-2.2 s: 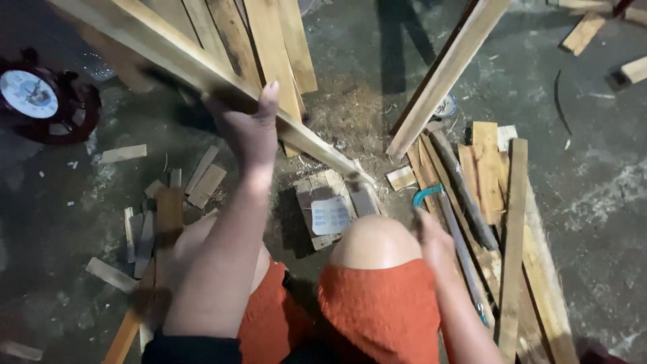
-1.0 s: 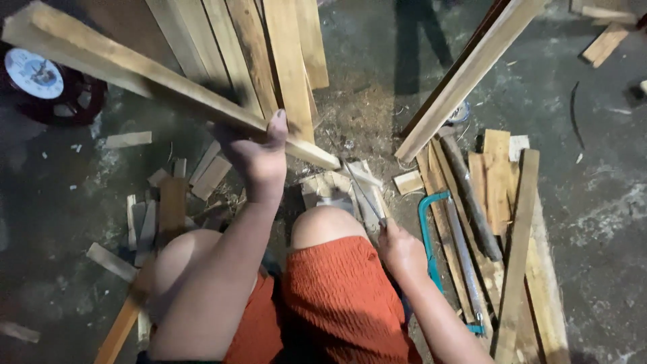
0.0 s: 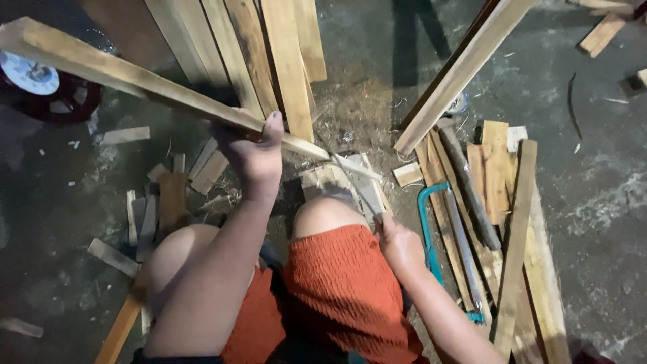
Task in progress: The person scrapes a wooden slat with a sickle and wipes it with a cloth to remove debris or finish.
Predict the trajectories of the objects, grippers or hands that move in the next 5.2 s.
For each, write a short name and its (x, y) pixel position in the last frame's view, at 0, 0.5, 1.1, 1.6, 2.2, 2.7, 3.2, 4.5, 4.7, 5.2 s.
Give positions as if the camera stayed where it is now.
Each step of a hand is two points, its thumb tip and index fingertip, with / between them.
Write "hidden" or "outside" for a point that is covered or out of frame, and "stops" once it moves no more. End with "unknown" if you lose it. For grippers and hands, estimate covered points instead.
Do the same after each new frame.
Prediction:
long wooden slat: (207, 107) (205, 114) (201, 106) (206, 103) (209, 103) (212, 101) (213, 96) (222, 101) (225, 103) (229, 102)
long-handled sickle: (378, 220) (376, 222) (378, 216) (381, 211) (382, 214) (383, 212) (385, 214) (388, 225) (389, 225) (394, 221)
left hand: (281, 115)/(234, 113) (282, 124)/(252, 125) (278, 128)/(254, 123) (281, 114)/(236, 110) (288, 116)/(244, 114) (291, 125)/(259, 123) (294, 116)/(253, 107) (296, 114)/(251, 110) (296, 114)/(255, 113) (298, 116)/(257, 114)
right hand: (377, 231)/(381, 219) (375, 232)/(381, 224) (377, 224)/(383, 212) (378, 219)/(381, 213) (376, 223)/(384, 223) (384, 220)/(386, 215) (388, 221)/(391, 217) (388, 235)/(393, 224) (388, 231)/(393, 227) (397, 229)/(400, 222)

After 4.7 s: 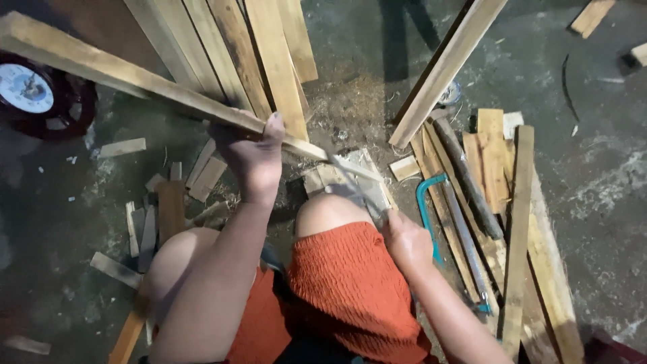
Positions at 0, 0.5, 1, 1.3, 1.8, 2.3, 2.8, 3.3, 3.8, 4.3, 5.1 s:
long wooden slat: (207, 106) (211, 105) (205, 110) (204, 107) (200, 103) (192, 89) (199, 84) (199, 90) (198, 95) (201, 94) (208, 86)
long-handled sickle: (385, 219) (391, 216) (395, 226) (382, 226) (383, 229) (392, 220) (356, 208) (358, 208) (358, 212) (357, 209) (346, 211)
left hand: (281, 113)/(239, 114) (282, 114)/(241, 116) (284, 112)/(235, 115) (295, 114)/(237, 112) (295, 112)/(235, 101) (226, 83)/(174, 64) (243, 86)/(178, 78) (236, 89)/(178, 68) (225, 90)/(172, 65) (225, 88)/(175, 63) (230, 79)/(181, 58)
right hand: (385, 225)/(390, 221) (394, 223)/(397, 216) (389, 209)/(385, 221) (377, 207)/(375, 227) (381, 205)/(375, 229) (389, 177)/(378, 183) (352, 174)/(347, 186) (353, 175)/(344, 185) (353, 181)/(347, 190) (353, 179)/(349, 189) (338, 196)/(349, 182)

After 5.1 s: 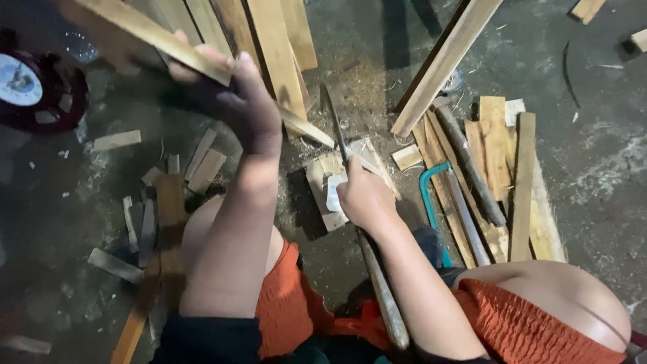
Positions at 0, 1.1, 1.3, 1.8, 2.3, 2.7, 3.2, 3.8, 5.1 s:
long-handled sickle: (354, 202) (354, 200) (360, 197) (359, 201) (354, 204) (355, 204) (362, 207) (370, 207) (362, 205)
left hand: (237, 64)/(187, 41) (244, 62)/(189, 47) (237, 65)/(191, 50) (245, 56)/(178, 47) (234, 64)/(182, 37) (233, 64)/(180, 33) (239, 68)/(187, 31) (243, 68)/(201, 29) (233, 71)/(200, 56)
right hand: (345, 187)/(355, 173) (346, 188)/(355, 172) (353, 186)/(359, 173) (352, 185)/(358, 175) (353, 188)/(357, 182) (351, 196)/(354, 165) (340, 171)/(344, 149) (362, 164)/(355, 166) (353, 168)/(349, 177)

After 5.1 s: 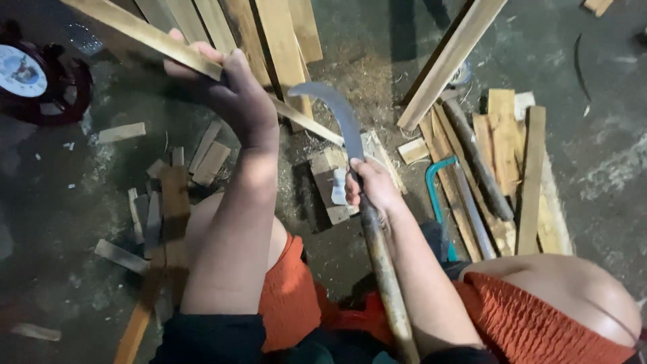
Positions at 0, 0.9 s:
left hand: (233, 60)/(199, 44) (232, 61)/(177, 37)

